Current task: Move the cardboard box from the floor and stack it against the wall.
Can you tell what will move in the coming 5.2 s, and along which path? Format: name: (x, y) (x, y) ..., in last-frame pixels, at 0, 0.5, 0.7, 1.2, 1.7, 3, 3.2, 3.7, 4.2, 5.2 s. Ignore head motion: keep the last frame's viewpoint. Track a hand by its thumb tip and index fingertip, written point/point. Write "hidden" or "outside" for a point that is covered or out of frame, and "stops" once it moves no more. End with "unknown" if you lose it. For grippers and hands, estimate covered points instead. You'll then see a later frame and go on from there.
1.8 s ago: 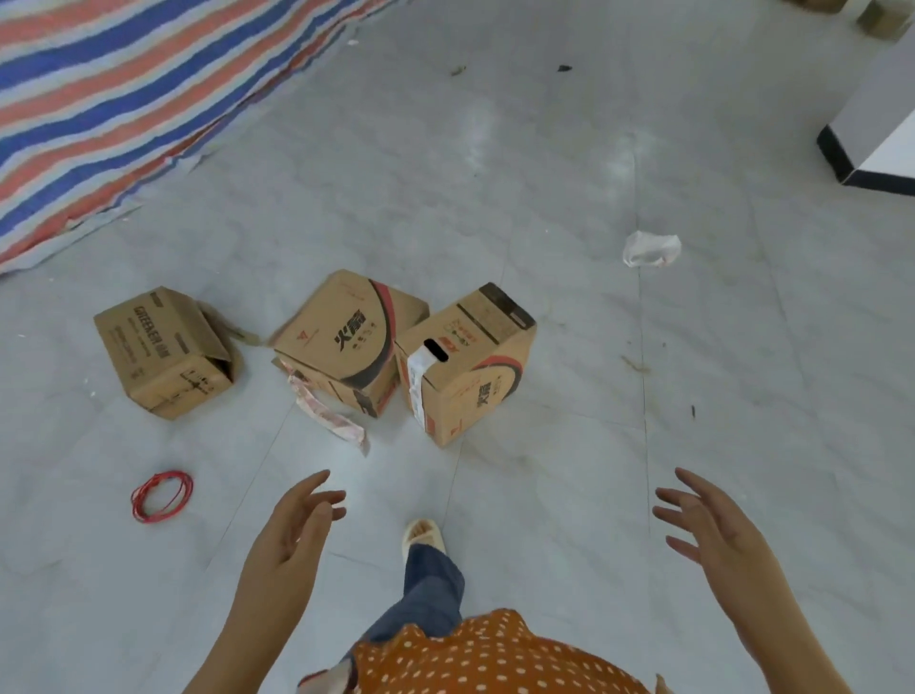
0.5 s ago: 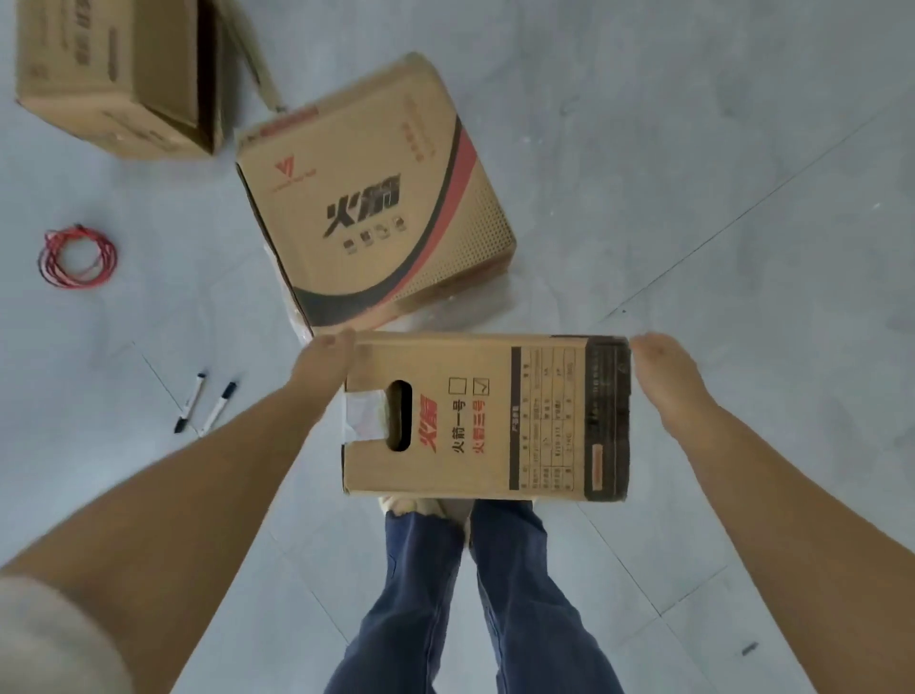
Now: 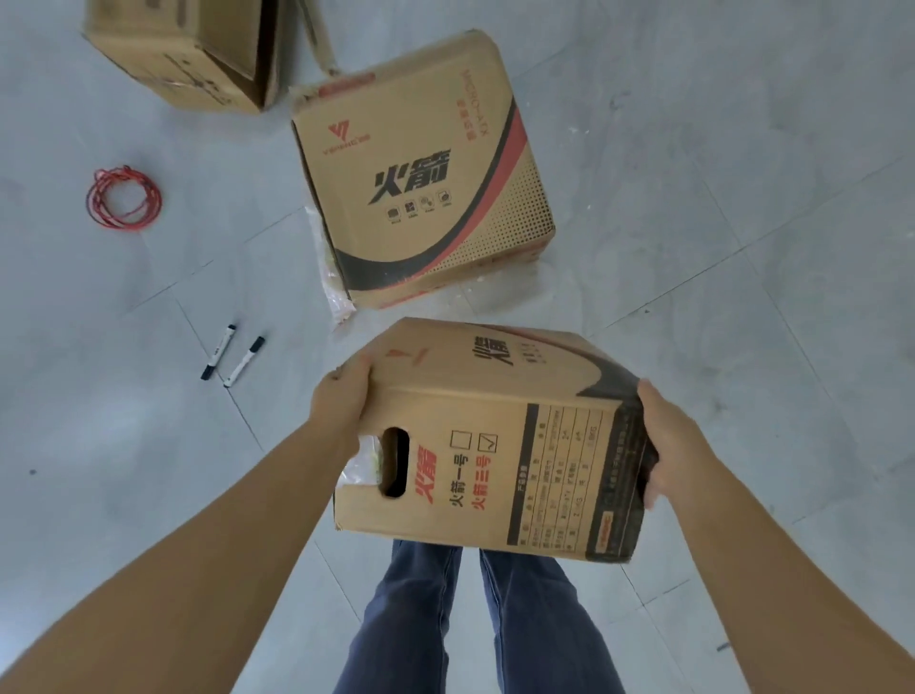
cardboard box with red and black swoosh and handle slot: (490, 436) (378, 420) (17, 515) hidden hidden outside outside outside outside outside
left hand: (368, 354)/(367, 369) outside unknown
right hand: (635, 383)/(612, 418) (765, 333)/(685, 372) unknown

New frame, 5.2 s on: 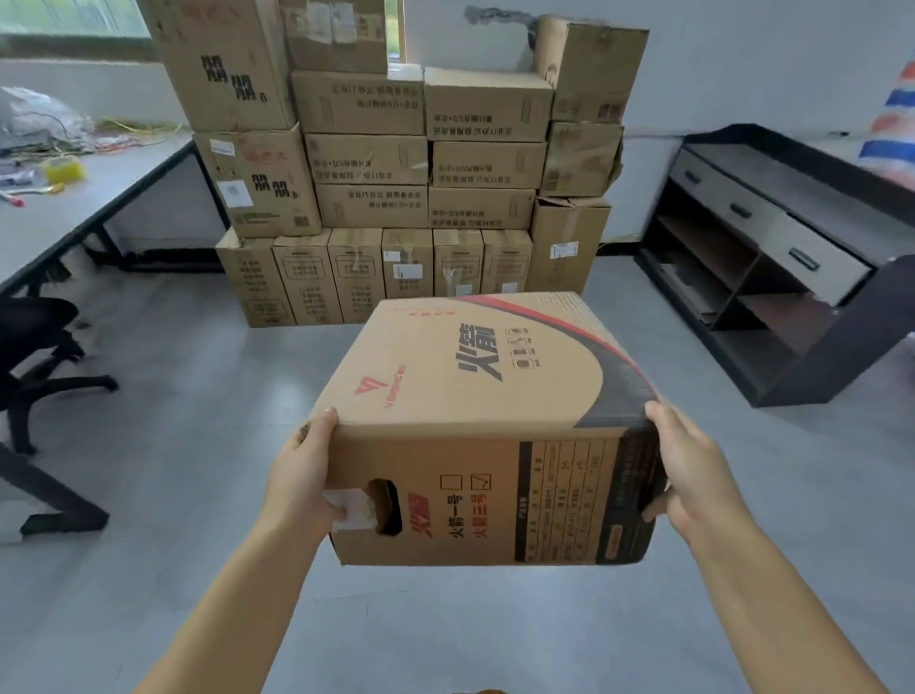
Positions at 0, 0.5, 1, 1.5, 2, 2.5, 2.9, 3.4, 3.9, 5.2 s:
cardboard box with red and black swoosh and handle slot: (492, 429) (479, 267) (484, 134) (474, 41) (459, 34) (440, 54) (435, 56) (437, 58) (437, 58) hidden
left hand: (329, 409)/(338, 420) (370, 212)/(375, 217) (397, 76)/(400, 80) outside outside (397, 7)/(387, 4) (394, 8)/(386, 13) (402, 36)/(397, 21) (429, 118)/(435, 119) (519, 244)/(522, 244)
right hand: (651, 401)/(626, 407) (570, 205)/(557, 214) (549, 76)/(538, 79) outside outside (482, 8)/(480, 12) (480, 12)/(480, 10) (485, 55)/(489, 52) (486, 120)/(496, 140) (442, 238)/(449, 289)

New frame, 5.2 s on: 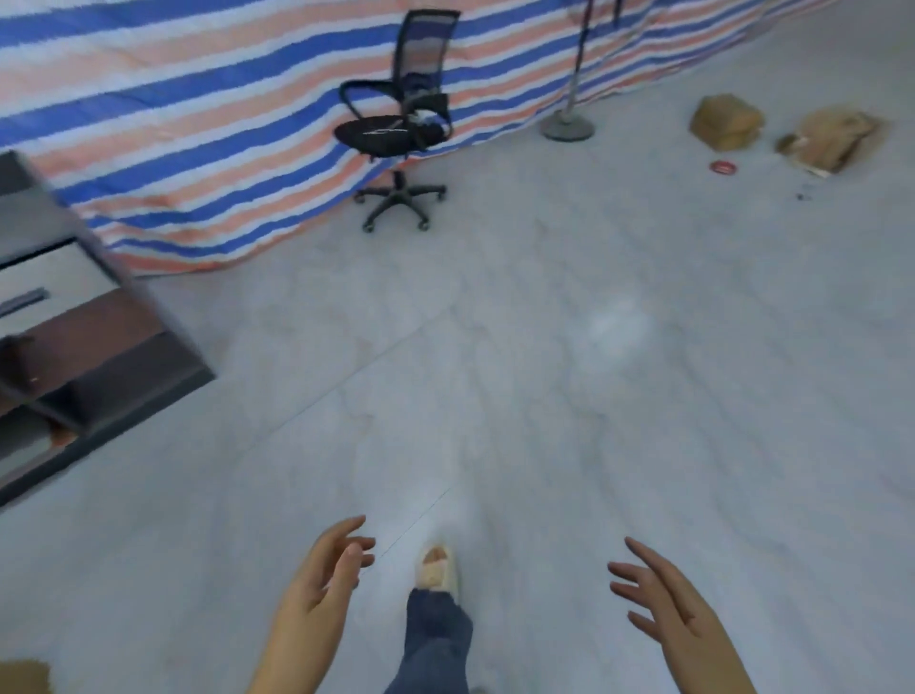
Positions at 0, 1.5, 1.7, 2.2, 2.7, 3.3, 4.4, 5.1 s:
left hand: (349, 551)/(369, 527) (757, 190)/(772, 186) (774, 137)/(785, 135) (790, 95)/(800, 92) (829, 61)/(838, 58) (838, 13)/(846, 12) outside (747, 67)/(746, 71)
right hand: (640, 569)/(616, 543) outside outside outside outside outside outside (790, 65)/(784, 69)

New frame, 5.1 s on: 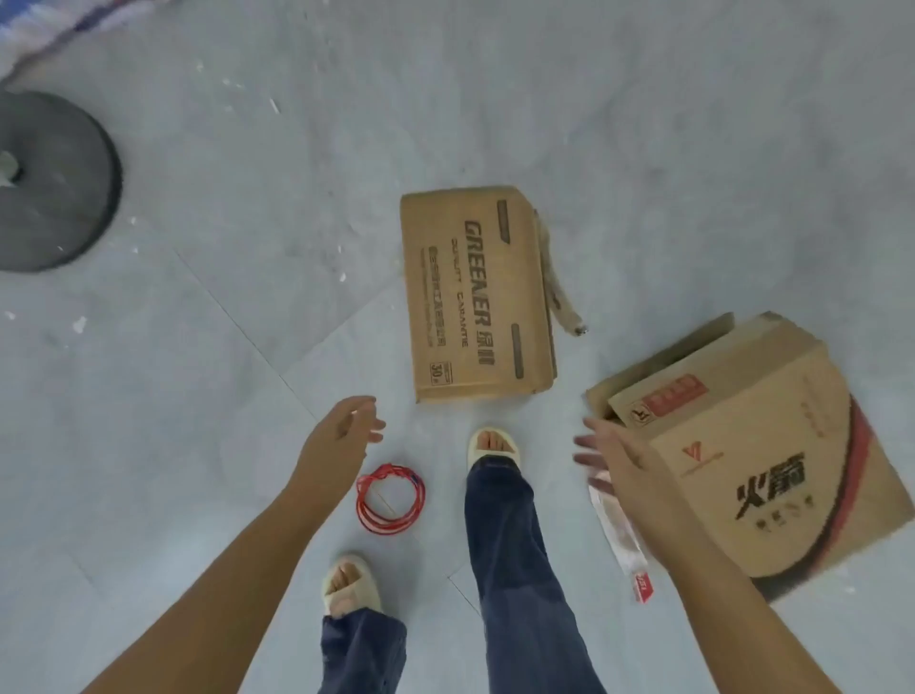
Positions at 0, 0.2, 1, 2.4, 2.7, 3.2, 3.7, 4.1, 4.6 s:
left hand: (367, 405)/(380, 401) (406, 368)/(409, 374) (404, 345)/(408, 337) unknown
right hand: (598, 429)/(578, 419) (559, 375)/(549, 375) (545, 319)/(530, 316) unknown

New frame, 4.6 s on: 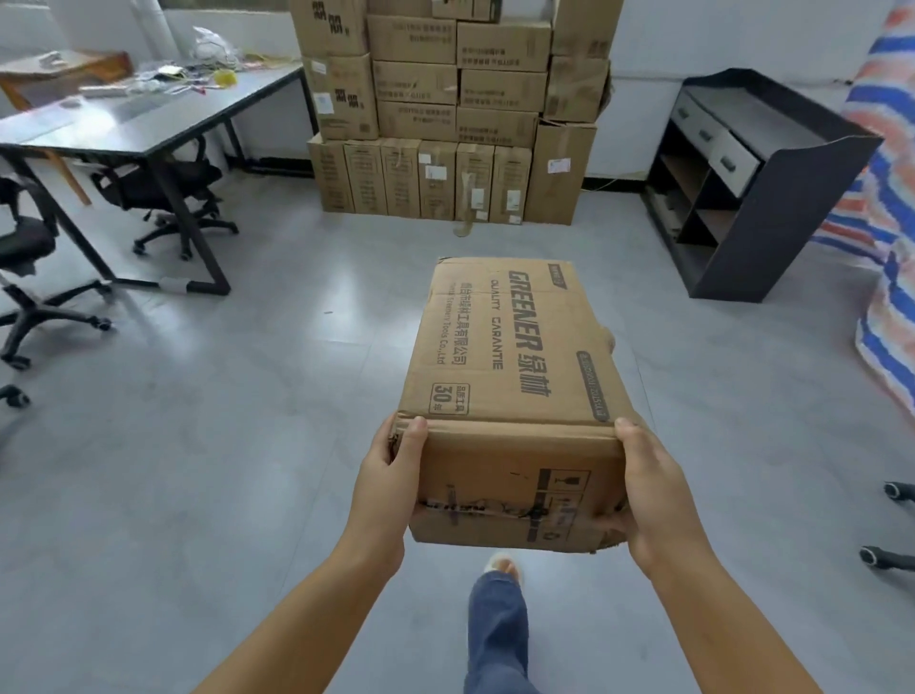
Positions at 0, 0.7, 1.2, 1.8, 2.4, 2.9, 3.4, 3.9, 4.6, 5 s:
small brown GREENER cardboard box: (513, 405) (515, 224) (517, 150) (547, 102) (544, 4) outside outside outside stops
left hand: (416, 414)/(429, 406) (466, 203)/(470, 201) (477, 126)/(481, 123) (518, 85)/(516, 88) outside/(513, 2) outside outside outside outside outside
right hand: (623, 416)/(599, 401) (575, 204)/(562, 199) (558, 135)/(550, 132) (583, 82)/(575, 79) outside outside outside outside outside outside

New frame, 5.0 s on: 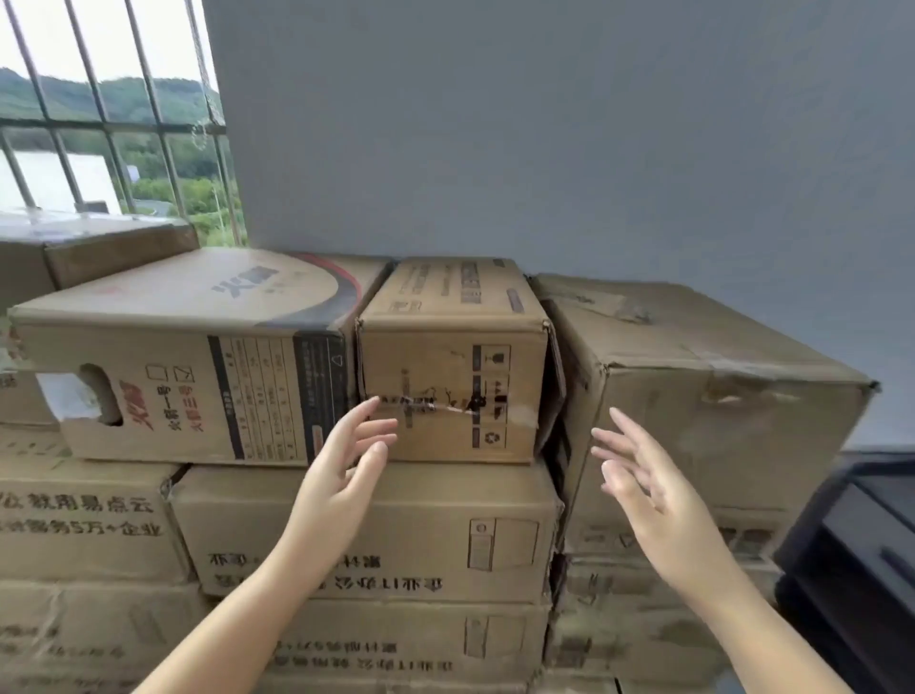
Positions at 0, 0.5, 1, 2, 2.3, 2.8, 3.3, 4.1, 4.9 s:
left hand: (382, 444)/(385, 400) (376, 623)/(398, 602) outside unknown
right hand: (604, 459)/(608, 404) outside unknown

